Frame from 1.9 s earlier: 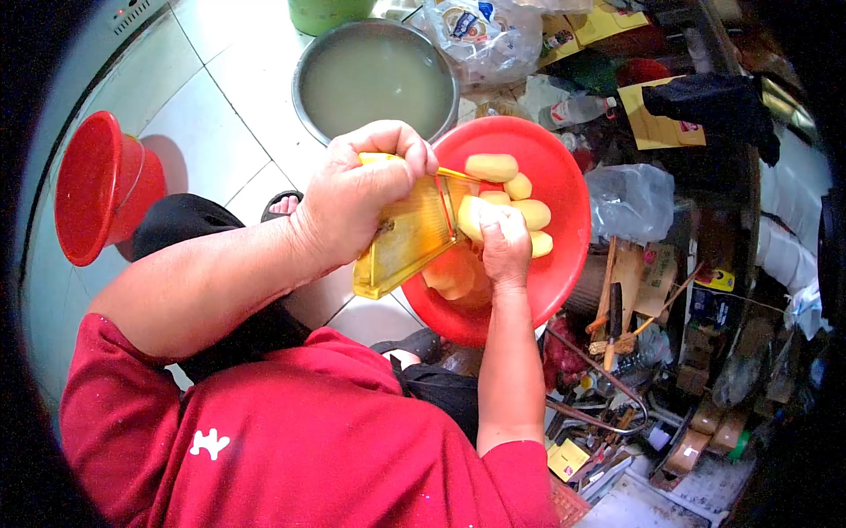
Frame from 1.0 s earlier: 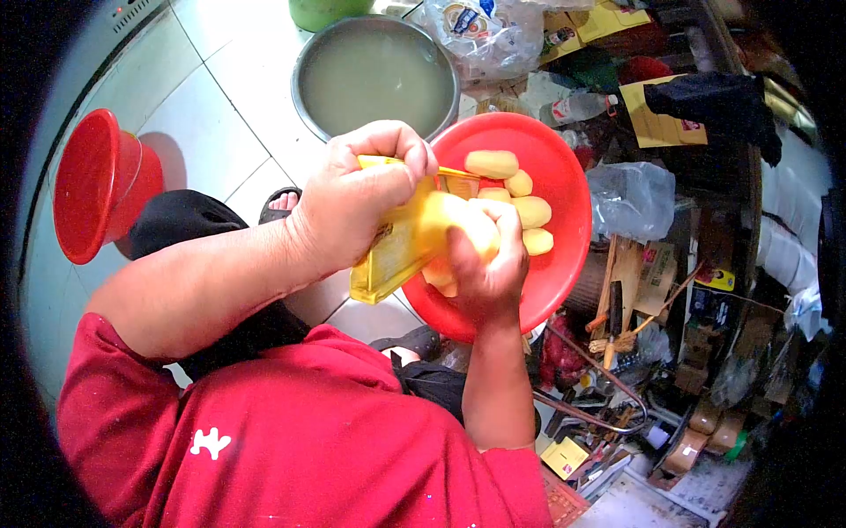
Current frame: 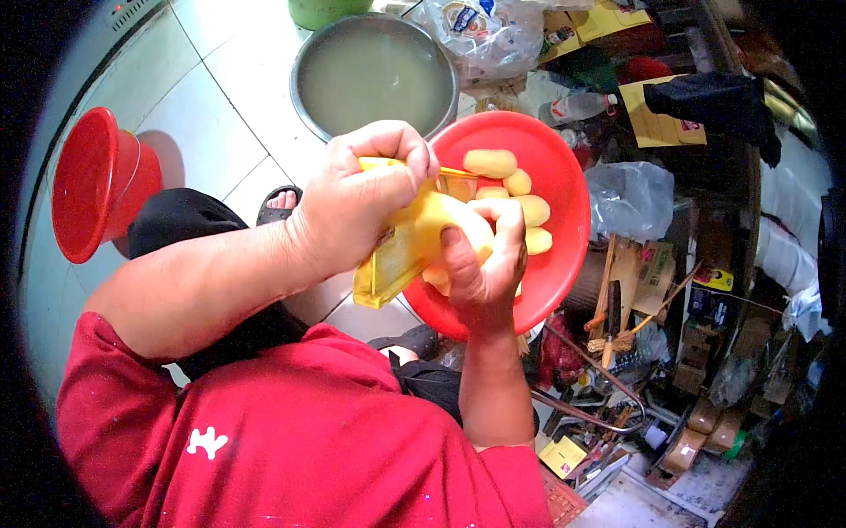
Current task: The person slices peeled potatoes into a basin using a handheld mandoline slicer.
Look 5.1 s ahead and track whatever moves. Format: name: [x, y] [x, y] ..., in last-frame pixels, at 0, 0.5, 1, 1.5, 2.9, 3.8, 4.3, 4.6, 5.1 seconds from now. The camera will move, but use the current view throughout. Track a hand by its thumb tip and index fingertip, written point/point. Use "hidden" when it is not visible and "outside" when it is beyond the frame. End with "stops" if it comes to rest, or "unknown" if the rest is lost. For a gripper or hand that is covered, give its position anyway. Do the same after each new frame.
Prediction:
yellow mandoline slicer: [403, 238] [412, 231] [407, 233] [408, 238] [409, 241] [420, 226] [440, 234] [454, 235] [447, 234]
peeled potato: [453, 227] [466, 213] [458, 216] [454, 214] [449, 214] [469, 209] [464, 214] [456, 236] [472, 214]
left hand: [417, 177]/[421, 181] [415, 172]/[419, 178] [417, 173]/[419, 183] [417, 174]/[417, 184] [414, 199]/[415, 190] [410, 173]/[420, 165] [410, 181]/[424, 171] [409, 185]/[426, 175] [401, 181]/[421, 171]
right hand: [446, 226]/[474, 215] [472, 198]/[485, 199] [458, 211]/[476, 207] [461, 206]/[475, 203] [455, 199]/[466, 204] [485, 208]/[481, 195] [466, 225]/[483, 201] [450, 254]/[478, 213] [474, 215]/[486, 203]

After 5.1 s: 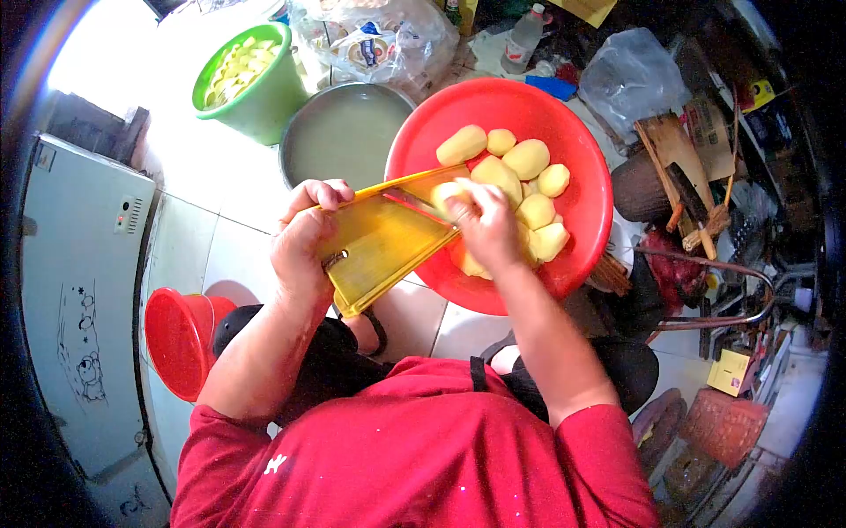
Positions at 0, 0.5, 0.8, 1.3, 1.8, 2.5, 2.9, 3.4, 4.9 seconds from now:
peeled potato: [448, 199] [436, 203] [444, 202] [396, 228] [449, 197] [418, 211] [421, 209] [448, 197] hidden
right hand: [445, 200]/[459, 182] [434, 204]/[451, 190] [436, 202]/[447, 195] [404, 233]/[418, 207] [438, 198]/[452, 185] [418, 215]/[429, 202] [424, 209]/[431, 201] [446, 192]/[451, 188] [403, 167]/[399, 180]

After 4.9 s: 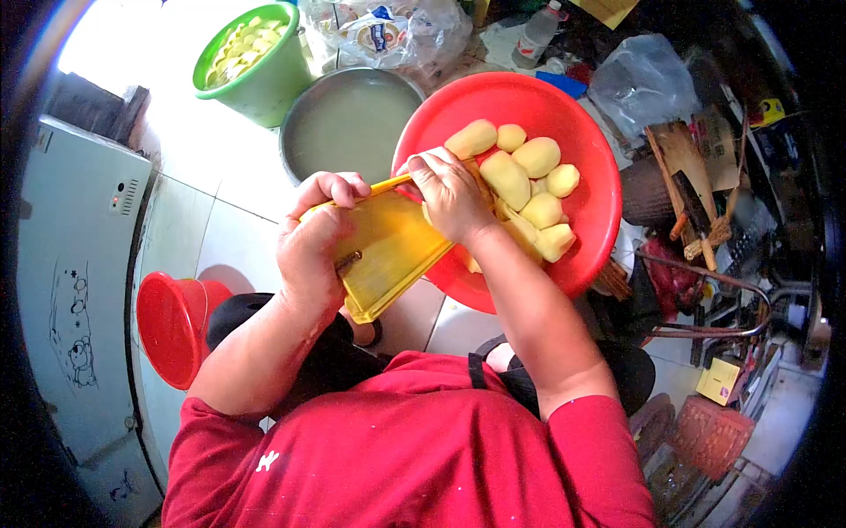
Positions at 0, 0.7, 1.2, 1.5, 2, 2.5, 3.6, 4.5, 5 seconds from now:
yellow mandoline slicer: [397, 238] [389, 245] [386, 247] [391, 247] [389, 245] [398, 240] [377, 233] [368, 243] [370, 242]
long peeled potato: [505, 180] [505, 180] [505, 180] [505, 180] [505, 180] [505, 180] [497, 177] [471, 186] [478, 204]
right hand: [415, 158]/[409, 171] [435, 141]/[435, 163] [402, 165]/[412, 173] [411, 157]/[419, 177] [446, 137]/[433, 156] [504, 191]/[499, 185] [496, 189]/[521, 157] [500, 198]/[510, 159] [493, 216]/[504, 180]

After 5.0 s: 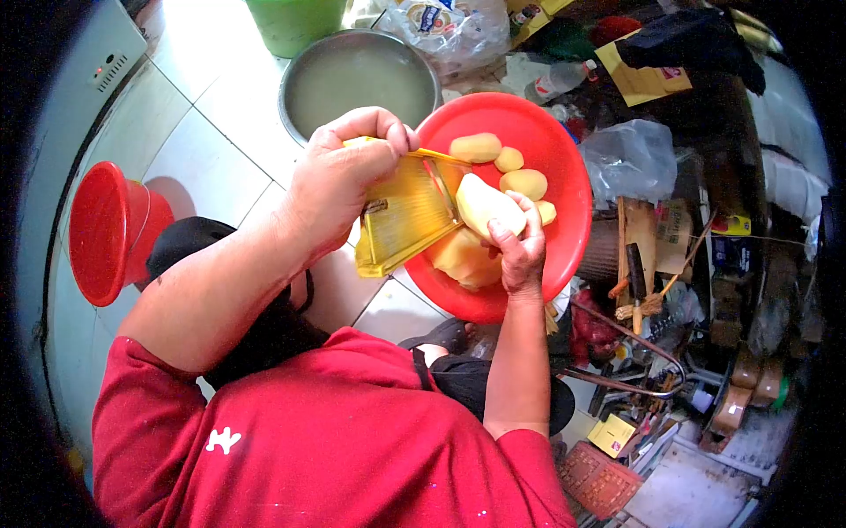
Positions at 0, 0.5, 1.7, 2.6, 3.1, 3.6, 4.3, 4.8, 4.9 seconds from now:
yellow mandoline slicer: [407, 207] [401, 211] [390, 209] [383, 219] [392, 216] [392, 217] [391, 219] [380, 242] [380, 240]
long peeled potato: [490, 210] [479, 199] [473, 194] [428, 198] [461, 196] [458, 195] [458, 196] [366, 215] [425, 208]
left hand: [388, 161]/[400, 150] [393, 166]/[400, 154] [381, 174]/[386, 166] [380, 166]/[388, 168] [390, 170]/[394, 172] [387, 166]/[392, 168] [386, 168]/[391, 173] [393, 181]/[388, 178] [389, 175]/[385, 176]
right hand: [490, 225]/[506, 197] [493, 205]/[503, 181] [488, 200]/[494, 182] [457, 224]/[475, 187] [475, 200]/[484, 182] [473, 200]/[479, 185] [467, 198]/[477, 183] [426, 232]/[444, 188] [454, 203]/[461, 185]

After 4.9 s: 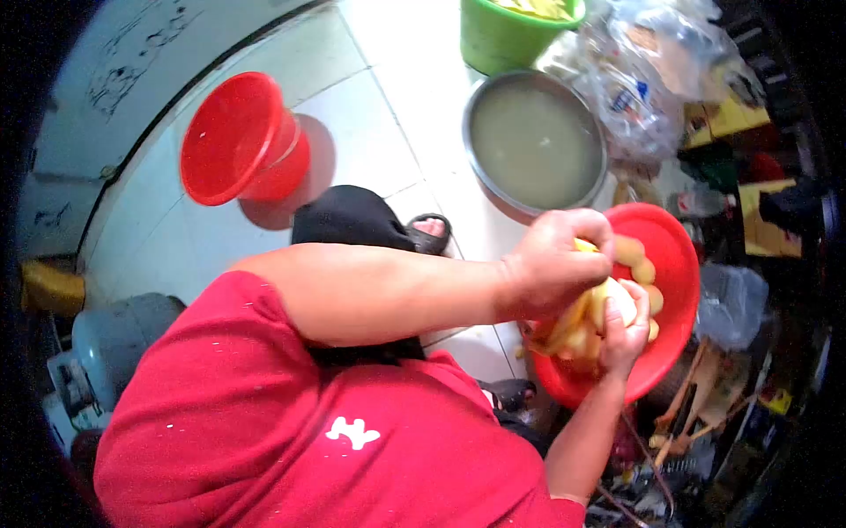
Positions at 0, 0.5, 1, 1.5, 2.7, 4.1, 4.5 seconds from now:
yellow mandoline slicer: [571, 314] [584, 312] [593, 305] [595, 307] [598, 309] [599, 305] [598, 302]
left hand: [606, 267]/[599, 263] [616, 265]/[609, 262] [612, 270]/[617, 266] [609, 277]/[612, 270] [611, 281]/[613, 274] [611, 270]/[616, 264] [612, 261]/[617, 255]
right hand: [611, 299]/[619, 284] [618, 288]/[626, 279] [610, 301]/[628, 287] [613, 290]/[624, 283] [621, 276]/[623, 279] [626, 272]/[620, 276] [626, 288]/[623, 281]

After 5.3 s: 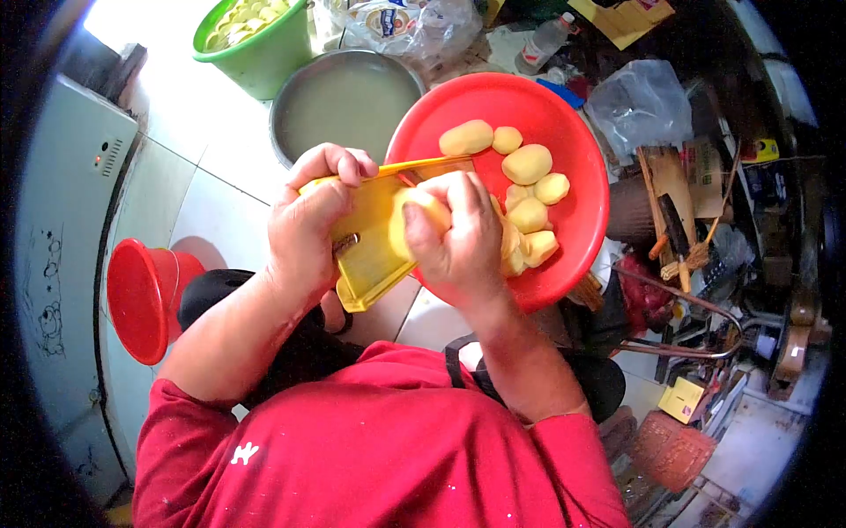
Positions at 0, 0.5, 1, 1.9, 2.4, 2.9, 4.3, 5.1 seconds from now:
yellow mandoline slicer: [383, 230] [405, 236] [411, 227] [456, 221] [448, 216] [439, 213] [427, 220] [424, 219]
long peeled potato: [418, 222] [438, 200] [480, 183] [501, 180] [467, 204] [485, 186] [458, 202] [474, 194]
left hand: [343, 199]/[352, 180] [353, 204]/[362, 188] [333, 182]/[343, 164] [411, 174]/[417, 163] [418, 174]/[422, 164] [402, 180]/[408, 168] [406, 183]/[405, 173] [401, 183]/[402, 175]
right hand: [406, 208]/[431, 196] [434, 179]/[455, 182] [490, 156]/[491, 172] [505, 163]/[503, 166] [477, 181]/[491, 182] [493, 162]/[498, 170] [471, 170]/[476, 176] [482, 165]/[489, 171]

